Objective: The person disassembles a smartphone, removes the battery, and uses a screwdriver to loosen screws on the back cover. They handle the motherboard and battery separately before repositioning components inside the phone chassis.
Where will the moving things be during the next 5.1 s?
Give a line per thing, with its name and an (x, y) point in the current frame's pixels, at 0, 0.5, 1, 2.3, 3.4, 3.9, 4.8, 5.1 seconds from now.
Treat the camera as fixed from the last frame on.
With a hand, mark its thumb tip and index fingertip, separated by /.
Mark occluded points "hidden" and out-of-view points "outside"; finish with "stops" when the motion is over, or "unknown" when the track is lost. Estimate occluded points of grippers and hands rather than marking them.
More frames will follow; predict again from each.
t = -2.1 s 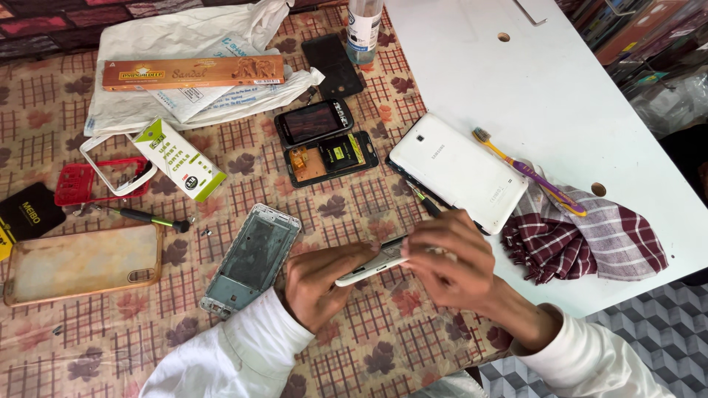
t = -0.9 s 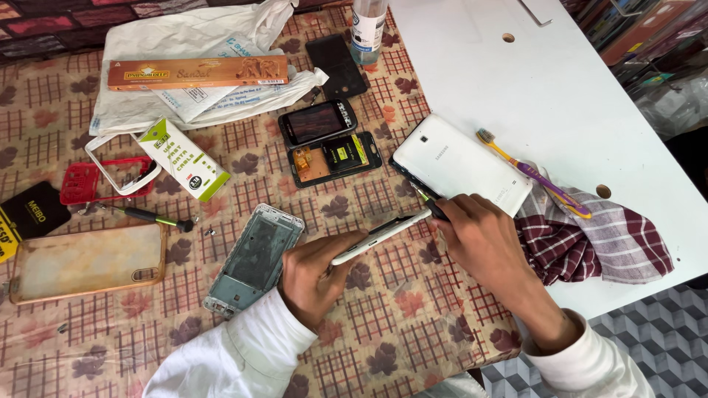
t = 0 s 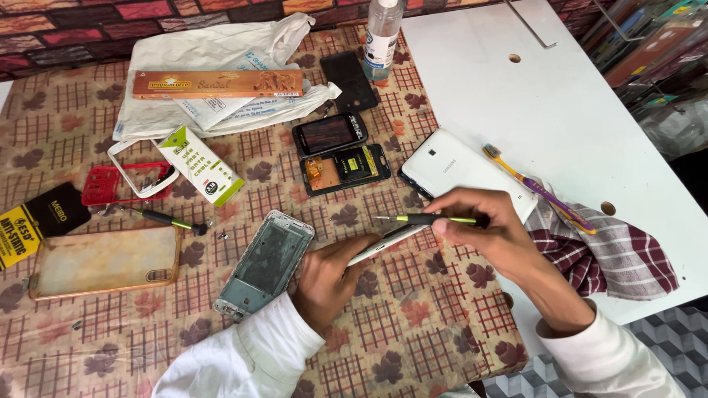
white smartphone chassis: (392, 239) (395, 239) (392, 240) (395, 238) (395, 238) (387, 234) (374, 239) (378, 241)
black and green screwdriver: (434, 219) (473, 199) (443, 234) (441, 250) (448, 236) (485, 198) (445, 235) (449, 232)
left hand: (365, 260)/(374, 235) (368, 262)/(376, 232) (369, 261)/(378, 232) (366, 263)/(378, 232) (366, 261)/(379, 232) (366, 249)/(363, 237) (362, 244)/(355, 238) (361, 248)/(354, 243)
right hand: (436, 229)/(428, 215) (476, 205)/(478, 199) (444, 236)/(439, 229) (428, 250)/(422, 249) (439, 246)/(436, 246) (482, 200)/(478, 192) (438, 231)/(450, 229) (421, 244)/(420, 201)

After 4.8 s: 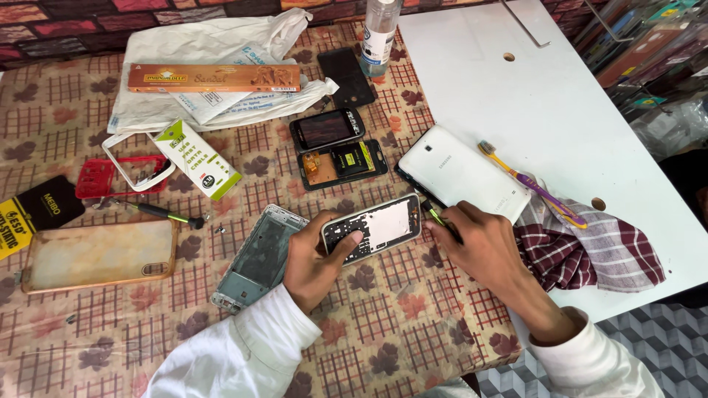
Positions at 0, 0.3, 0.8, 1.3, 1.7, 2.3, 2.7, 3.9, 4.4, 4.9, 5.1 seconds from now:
white smartphone chassis: (372, 229) (375, 231) (380, 234) (382, 211) (389, 224) (400, 226) (402, 211) (383, 235) (393, 238) (395, 265) (394, 257)
left hand: (359, 234)/(353, 228) (359, 237)/(352, 233) (367, 238)/(356, 231) (355, 235)/(338, 195) (355, 239)/(359, 212) (356, 233)/(348, 222) (347, 231)/(350, 223) (351, 233)/(348, 210) (301, 220)/(318, 203) (272, 210)/(296, 198) (277, 209)/(298, 198)
right hand: (434, 222)/(446, 220) (417, 234)/(417, 191) (408, 240)/(411, 225) (411, 243)/(425, 172) (428, 227)/(411, 211) (430, 223)/(439, 227) (431, 209)/(435, 220) (383, 289)/(382, 220) (413, 274)/(393, 227) (418, 300)/(392, 260) (415, 289)/(389, 253)

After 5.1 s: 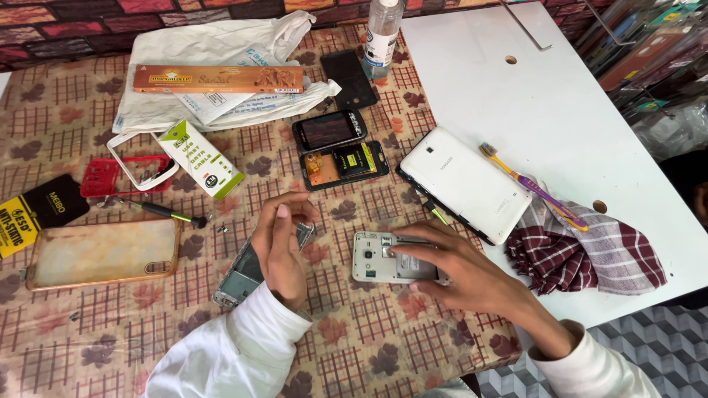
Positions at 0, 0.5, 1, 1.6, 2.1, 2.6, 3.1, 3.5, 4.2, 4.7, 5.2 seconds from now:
white smartphone chassis: (398, 258) (393, 242) stops
black and green screwdriver: (440, 218) (443, 221) (445, 223) (415, 235) (363, 220) (360, 225) (400, 186) (403, 183) stops
left hand: (282, 208)/(303, 197) (287, 211)/(300, 192) (277, 211)/(296, 191) (288, 206)/(305, 189) (284, 205)/(305, 187) (286, 205)/(307, 187) (355, 233)/(356, 218) (360, 231)/(357, 220) (352, 227)/(355, 218) stops
right hand: (419, 290)/(393, 253) (425, 247)/(417, 217) (459, 245)/(440, 209) (410, 261)/(399, 212) (360, 244)/(368, 198) (360, 250)/(365, 209) (396, 200)/(425, 151) (400, 195)/(431, 145) (402, 193)/(438, 149) (403, 193)/(443, 159) (401, 194)/(442, 160)

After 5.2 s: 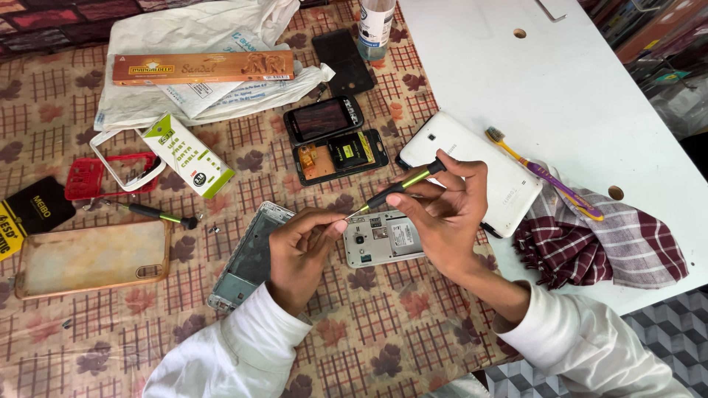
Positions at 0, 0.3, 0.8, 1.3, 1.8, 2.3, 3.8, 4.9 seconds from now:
black and green screwdriver: (398, 187) (398, 185) (409, 176) (422, 178) (448, 188) (471, 180) (452, 191) (452, 188)
left hand: (343, 228)/(345, 218) (344, 228)/(345, 216) (361, 242)/(350, 206) (382, 276)/(366, 211) (377, 272)/(369, 214) stops
right hand: (396, 194)/(438, 157) (394, 194)/(436, 157) (411, 185)/(450, 141) (421, 187)/(449, 142) (444, 199)/(474, 157) (469, 187)/(505, 150) (436, 202)/(471, 166) (433, 202)/(466, 171)

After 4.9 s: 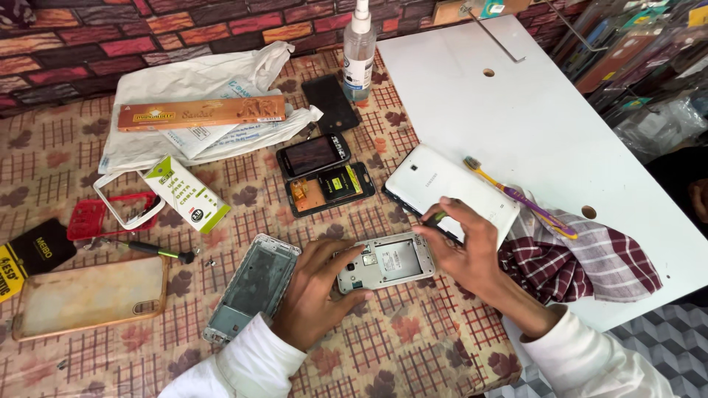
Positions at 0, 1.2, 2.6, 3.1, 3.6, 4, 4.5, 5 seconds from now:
black and green screwdriver: (434, 214) (433, 211) (435, 204) (433, 214) (422, 219) (429, 214) (428, 223) (455, 208)
right hand: (418, 228)/(445, 199) (421, 230)/(438, 189) (428, 225)/(448, 184) (423, 223)/(443, 193) (415, 229)/(425, 205) (424, 227)/(434, 192) (419, 227)/(437, 206) (435, 222)/(478, 190)

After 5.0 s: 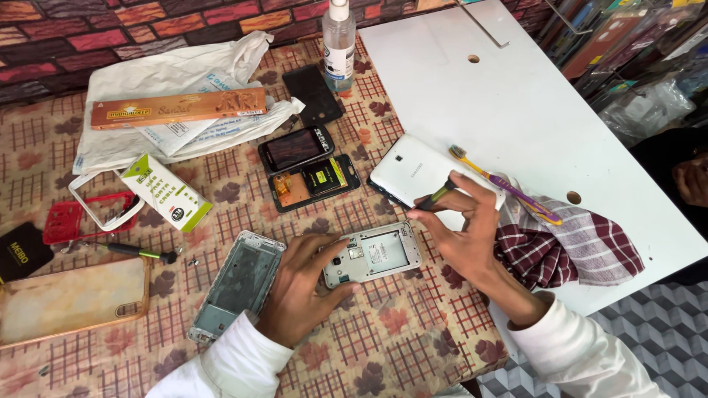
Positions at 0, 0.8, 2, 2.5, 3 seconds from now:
black and green screwdriver: (435, 197) (320, 195) (352, 196) stops
left hand: (357, 288)/(345, 239) (261, 240)/(279, 232) (320, 254)/(307, 237) (316, 250)/(310, 241) (305, 249)/(302, 237)
right hand: (416, 212)/(457, 178) (317, 206)/(331, 166) (348, 204)/(379, 164) (348, 209)/(377, 167) (349, 203)/(384, 163)

